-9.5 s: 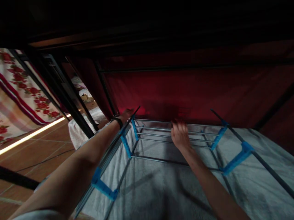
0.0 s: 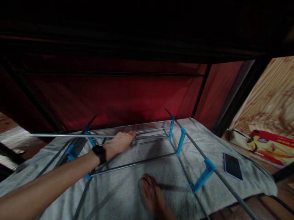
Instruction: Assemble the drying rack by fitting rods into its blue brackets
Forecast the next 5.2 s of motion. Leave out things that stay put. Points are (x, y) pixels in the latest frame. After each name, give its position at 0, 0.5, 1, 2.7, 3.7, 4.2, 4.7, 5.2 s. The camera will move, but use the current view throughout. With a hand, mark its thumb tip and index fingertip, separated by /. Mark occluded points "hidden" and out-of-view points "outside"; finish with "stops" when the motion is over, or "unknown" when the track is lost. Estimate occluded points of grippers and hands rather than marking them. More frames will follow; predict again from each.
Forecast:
gray metal rod: (108, 136) (127, 164) (131, 172) (138, 178) (138, 173) (145, 173) (139, 177) (139, 176)
left hand: (129, 139)/(135, 137) (142, 156)/(146, 153) (141, 172)/(149, 164) (136, 184)/(143, 177) (133, 181)/(136, 177) (124, 180)/(123, 176) (111, 178)/(111, 182) (108, 176)/(110, 176)
right hand: (147, 189)/(140, 180) (147, 189)/(141, 180) (152, 179)/(150, 173) unknown

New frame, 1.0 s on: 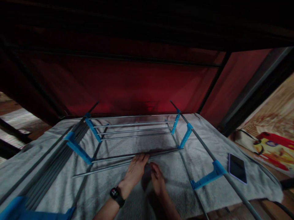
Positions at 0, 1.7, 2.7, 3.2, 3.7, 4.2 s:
gray metal rod: (131, 163) (138, 168) (138, 164) (145, 164) (139, 168) (139, 167)
left hand: (141, 164)/(149, 157) (136, 174)/(143, 168) (133, 171)/(136, 167) (124, 170)/(123, 165) (111, 166)/(111, 169) (108, 164)/(110, 165)

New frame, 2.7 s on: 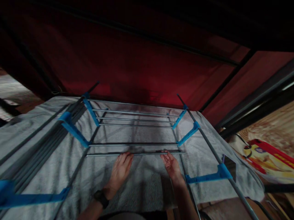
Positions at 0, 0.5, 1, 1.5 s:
gray metal rod: (137, 153) (143, 155) (138, 158) (138, 158)
left hand: (131, 160)/(134, 157) (122, 158)/(121, 153) (109, 153)/(109, 156) (107, 150)/(108, 151)
right hand: (169, 153)/(168, 153) (171, 157)/(169, 155) (167, 162)/(164, 160) unknown

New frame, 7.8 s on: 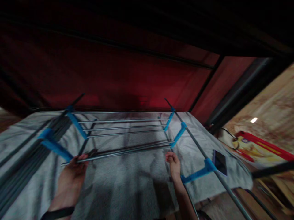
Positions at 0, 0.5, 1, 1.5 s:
left hand: (80, 163)/(76, 158) (75, 162)/(77, 161) (64, 166)/(60, 166) (74, 154)/(72, 152)
right hand: (169, 156)/(168, 155) (135, 155)/(130, 149) (130, 152)/(122, 150) (131, 152)/(122, 151)

